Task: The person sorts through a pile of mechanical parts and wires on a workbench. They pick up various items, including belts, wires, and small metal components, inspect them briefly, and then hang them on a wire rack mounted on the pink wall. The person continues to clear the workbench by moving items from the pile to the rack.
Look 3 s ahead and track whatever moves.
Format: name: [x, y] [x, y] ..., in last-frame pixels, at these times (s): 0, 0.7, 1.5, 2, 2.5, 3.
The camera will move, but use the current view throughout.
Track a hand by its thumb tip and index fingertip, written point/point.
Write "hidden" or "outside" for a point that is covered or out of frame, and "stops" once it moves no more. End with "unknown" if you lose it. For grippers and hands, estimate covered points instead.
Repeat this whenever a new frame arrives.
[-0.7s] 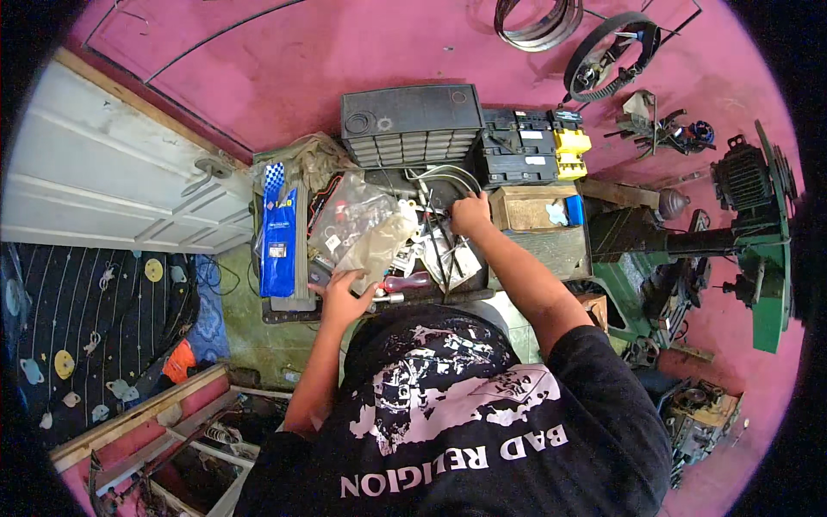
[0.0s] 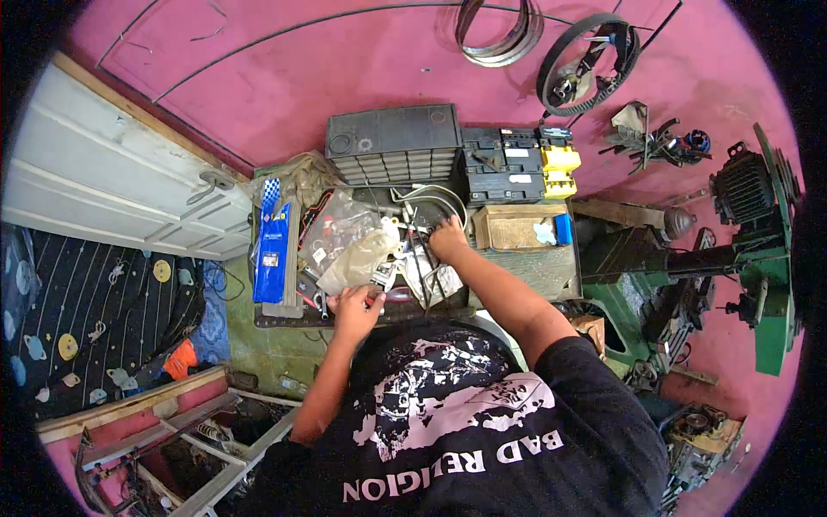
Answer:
yellowish translucent plastic bag: [358, 258] [358, 258] [358, 258] [345, 256] [273, 250] [258, 247]
clear plastic bag with red and black header: [339, 227] [339, 227] [339, 227] [339, 227] [343, 244] [383, 267]
flat white packet: [433, 277] [433, 277] [430, 274] [416, 280] hidden hidden
left hand: [382, 297]/[377, 294] [415, 305]/[403, 297] [428, 309]/[422, 283] [334, 279]/[328, 263] [300, 257]/[281, 252] [334, 258]/[328, 259]
right hand: [435, 242]/[439, 242] [531, 240]/[532, 237] [461, 290]/[449, 269] [414, 266]/[411, 246] [368, 218]/[375, 210] [423, 273]/[434, 256]

